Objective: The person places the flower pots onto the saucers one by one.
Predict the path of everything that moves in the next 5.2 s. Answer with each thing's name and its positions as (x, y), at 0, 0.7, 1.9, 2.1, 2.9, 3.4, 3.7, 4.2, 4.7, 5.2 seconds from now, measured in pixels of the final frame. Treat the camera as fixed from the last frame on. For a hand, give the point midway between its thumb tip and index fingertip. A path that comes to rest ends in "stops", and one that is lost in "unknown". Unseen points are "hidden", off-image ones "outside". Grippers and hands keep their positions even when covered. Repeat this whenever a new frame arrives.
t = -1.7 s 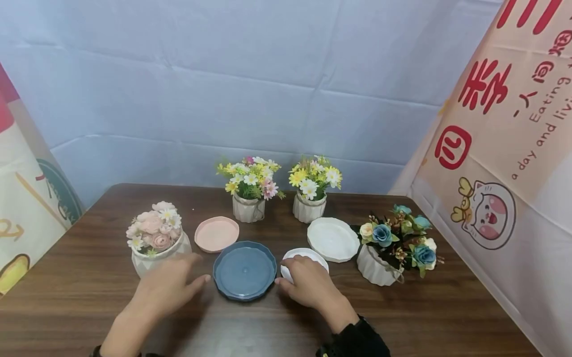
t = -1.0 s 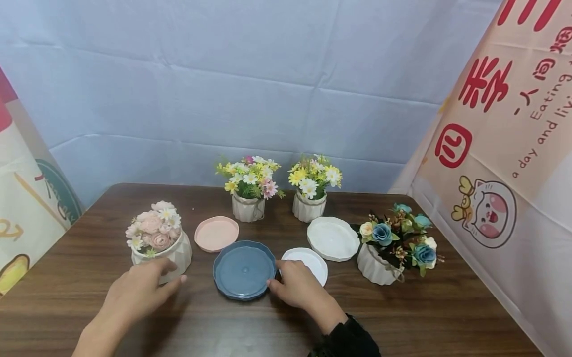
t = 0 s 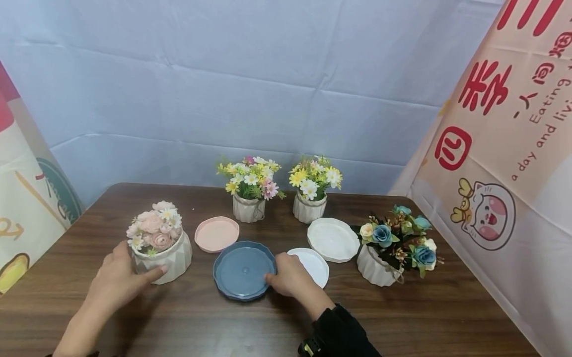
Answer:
blue saucer: (245, 271) (244, 271) (245, 261) (239, 267) (210, 280) stops
left hand: (155, 255) (157, 245) (157, 247) (157, 247) (157, 247) (157, 246) (161, 243) (160, 246) (157, 238) (159, 239)
right hand: (275, 274) (277, 274) (281, 258) (276, 262) (251, 271) (249, 278) stops

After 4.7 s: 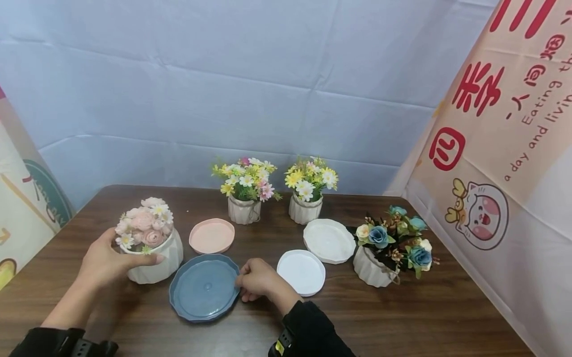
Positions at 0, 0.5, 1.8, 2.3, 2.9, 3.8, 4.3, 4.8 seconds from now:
blue saucer: (206, 288) (205, 288) (205, 296) (207, 297) (193, 294) (150, 282) (148, 271) (148, 267)
white pot with pink roses: (149, 241) (152, 241) (203, 264) (204, 268) (191, 266) (147, 255) (146, 245) (147, 241)
left hand: (150, 242) (152, 243) (204, 263) (207, 268) (192, 264) (140, 252) (142, 240) (143, 236)
right hand: (245, 282) (246, 282) (244, 284) (244, 284) (233, 282) (193, 271) (189, 262) (188, 259)

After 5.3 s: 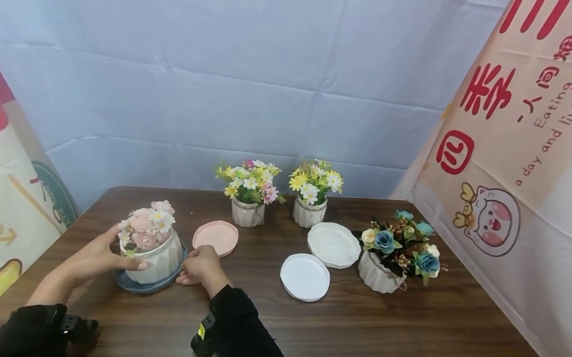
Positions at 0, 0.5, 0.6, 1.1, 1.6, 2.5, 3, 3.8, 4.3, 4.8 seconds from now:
left hand: (144, 238) (139, 239) (138, 240) (137, 241) (140, 241) (128, 257) (127, 267) (137, 284) (169, 287) (200, 284)
right hand: (191, 261) (191, 261) (191, 262) (191, 261) (191, 262) (199, 270) (205, 265) (232, 262) (245, 255) (252, 256)

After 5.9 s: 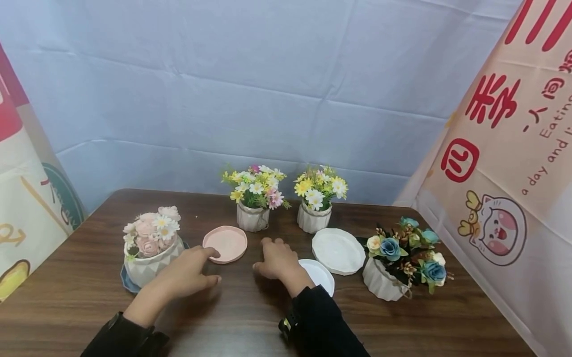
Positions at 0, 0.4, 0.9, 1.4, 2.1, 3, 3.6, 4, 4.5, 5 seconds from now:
pink saucer: (225, 244) (225, 244) (225, 245) (226, 244) (225, 244) (227, 241) (227, 256) (223, 270) stops
left hand: (227, 267) (221, 249) (213, 244) (213, 245) (212, 242) (214, 240) (213, 253) (208, 261) (210, 265) (209, 266)
right hand: (265, 254) (266, 232) (268, 224) (268, 218) (261, 213) stops

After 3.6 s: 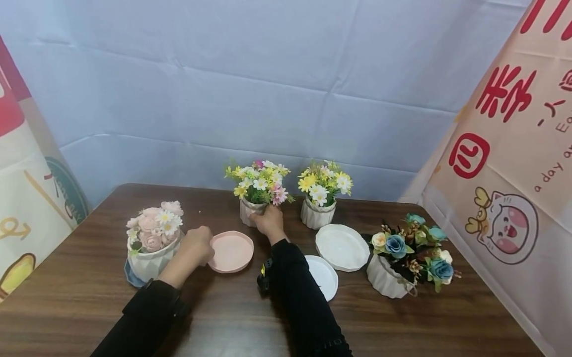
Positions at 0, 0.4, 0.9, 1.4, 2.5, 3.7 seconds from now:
pink saucer: (230, 252) (226, 266) stops
white pot with yellow, white and pink daisies: (256, 193) (256, 193) (256, 193) (258, 194) (261, 196) (269, 189)
left hand: (216, 249) (211, 257) (213, 261) stops

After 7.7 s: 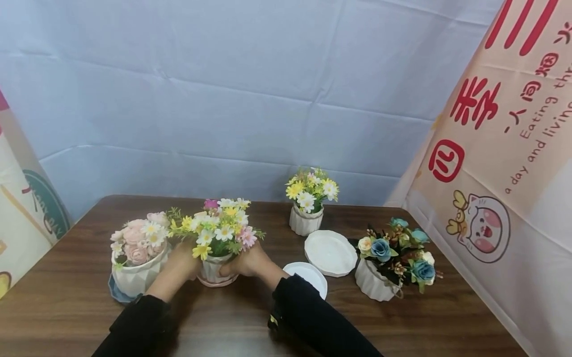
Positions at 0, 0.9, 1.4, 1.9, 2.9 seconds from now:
pink saucer: (217, 273) (219, 256) hidden hidden (219, 256)
white pot with yellow, white and pink daisies: (215, 239) (215, 222) stops
right hand: (229, 251) (229, 235) (231, 233) (232, 236) (235, 243)

